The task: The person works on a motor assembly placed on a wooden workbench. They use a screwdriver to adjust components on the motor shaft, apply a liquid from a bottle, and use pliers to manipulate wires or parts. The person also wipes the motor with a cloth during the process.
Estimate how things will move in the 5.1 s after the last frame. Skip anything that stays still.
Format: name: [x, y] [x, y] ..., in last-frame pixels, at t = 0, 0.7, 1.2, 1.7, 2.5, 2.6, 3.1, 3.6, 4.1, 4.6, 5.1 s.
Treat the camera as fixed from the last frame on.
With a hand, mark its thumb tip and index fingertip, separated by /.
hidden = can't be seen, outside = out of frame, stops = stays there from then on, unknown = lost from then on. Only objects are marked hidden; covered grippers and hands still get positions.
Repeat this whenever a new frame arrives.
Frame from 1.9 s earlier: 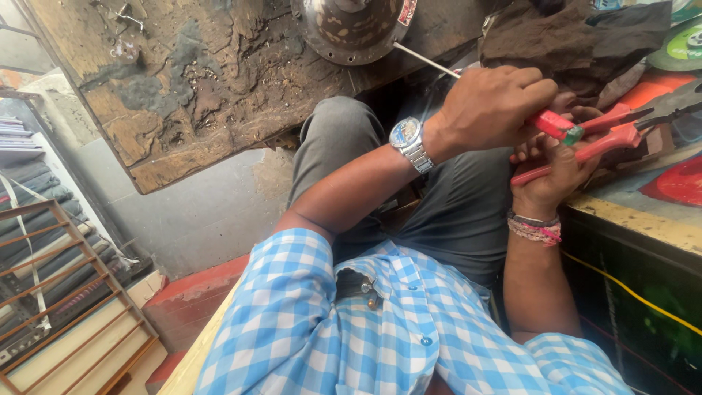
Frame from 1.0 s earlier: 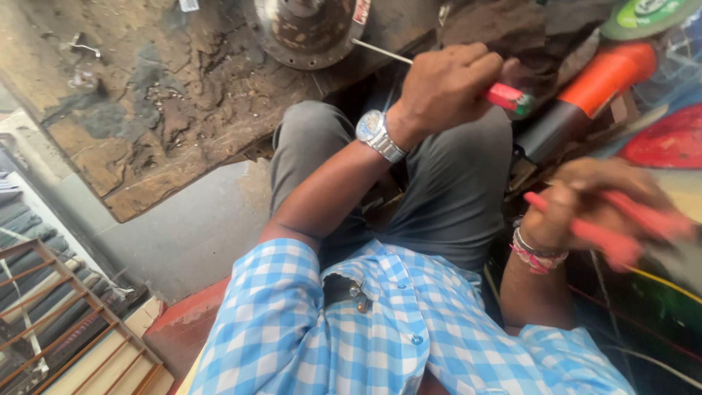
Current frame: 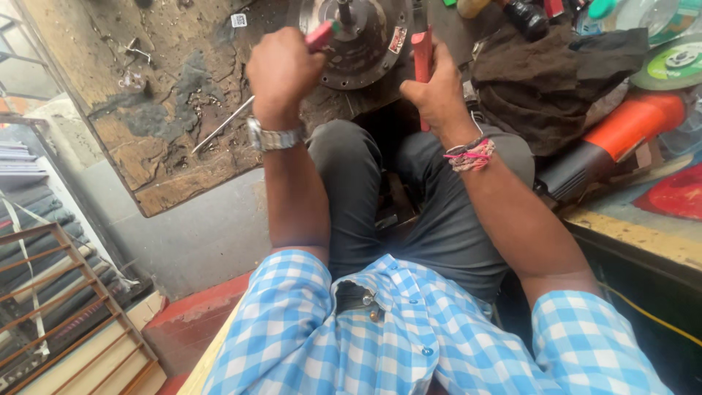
red-handled screwdriver: [280, 72] outside [481, 60] [510, 56] [498, 43] [499, 42] [502, 41] [502, 43] [576, 28] [454, 24] outside
red-handled pliers: [421, 55] [430, 81] [599, 71] [606, 56] [577, 62] [578, 61] [577, 62] [574, 65] [655, 86] [610, 40] outside
round metal motor assembly: [353, 35] [336, 35] stops
left hand: [313, 49]/[303, 47] outside/[272, 13] [536, 63]/[521, 39] [566, 73]/[555, 33] [559, 58]/[553, 10] [559, 57]/[554, 6] [559, 57]/[554, 8] [559, 54]/[555, 8] [559, 42]/[561, 4] [457, 70]/[470, 65] [370, 65]/[369, 57]
right hand: [407, 83]/[421, 34] [410, 114]/[408, 78] [555, 71]/[621, 40] [567, 63]/[581, 42] [541, 66]/[573, 39] [540, 66]/[571, 40] [538, 67]/[572, 41] [532, 72]/[564, 46] [568, 131]/[624, 79] [536, 89]/[576, 20] [406, 2]/outside

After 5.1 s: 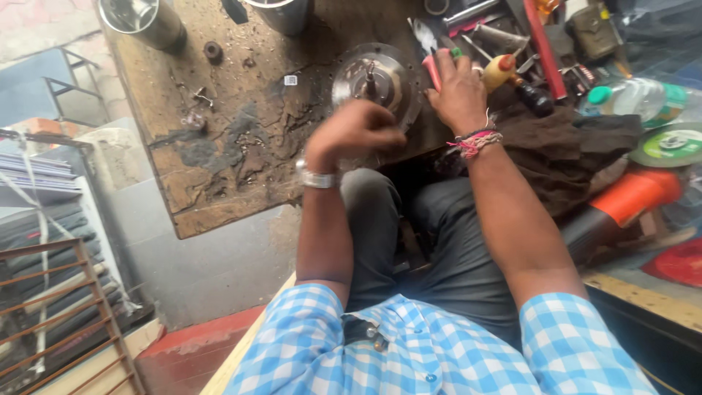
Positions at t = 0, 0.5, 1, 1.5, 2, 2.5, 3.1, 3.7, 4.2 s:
red-handled screwdriver: [452, 117] [436, 102] stops
red-handled pliers: [432, 64] [415, 68] [415, 68] [415, 68] [415, 68] [415, 68] [415, 68] [397, 68] [415, 72]
round metal motor assembly: [375, 88] [365, 108] [367, 113] [367, 110] [375, 107] [374, 111] [367, 120] [363, 115] [355, 105]
left hand: [393, 132]/[393, 125] [322, 84]/[318, 84] [331, 85]/[326, 83] [334, 80]/[330, 77] [334, 81]/[331, 76] [332, 75]/[332, 70] [385, 70]/[386, 88] [381, 54]/[381, 65] [381, 44]/[376, 63]
right hand: [427, 84]/[440, 50] [352, 75]/[344, 86] [361, 56]/[343, 80] [358, 60]/[347, 76] [358, 71]/[350, 73] [421, 36]/[405, 45] [392, 101]/[402, 102] [396, 88]/[401, 85] [423, 111]/[434, 93]

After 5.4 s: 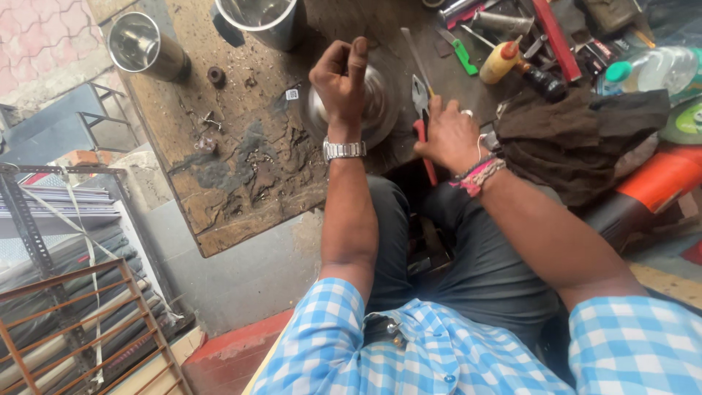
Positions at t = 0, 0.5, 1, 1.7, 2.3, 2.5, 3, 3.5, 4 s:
red-handled screwdriver: [430, 88] [464, 61] [464, 61] [464, 61] [464, 61] [464, 61] [464, 61] [464, 61] hidden
red-handled pliers: [424, 126] [433, 58] [422, 59] [432, 63] [449, 70] stops
round metal motor assembly: [351, 104] [359, 101] [365, 94] [376, 90] [386, 81] stops
yellow oil bottle with red cap: [499, 63] [499, 63] [499, 63] [499, 63] [499, 63] [499, 63] [499, 63] [499, 63] [466, 11]
left hand: [362, 42]/[360, 66] [377, 37]/[373, 61] [388, 27]/[382, 55] [398, 25]/[393, 50] [332, 14]/[337, 19] [320, 21]/[326, 27] [321, 23]/[327, 29] [313, 26]/[312, 23] [301, 29]/[296, 24]
right hand: [420, 140]/[442, 100] [428, 79]/[433, 68] [414, 85]/[421, 76] [426, 90]/[435, 83] [458, 89]/[468, 83] [532, 72]/[548, 65] [512, 86]/[530, 68] [554, 43]/[567, 27] [445, 29]/[470, 5]

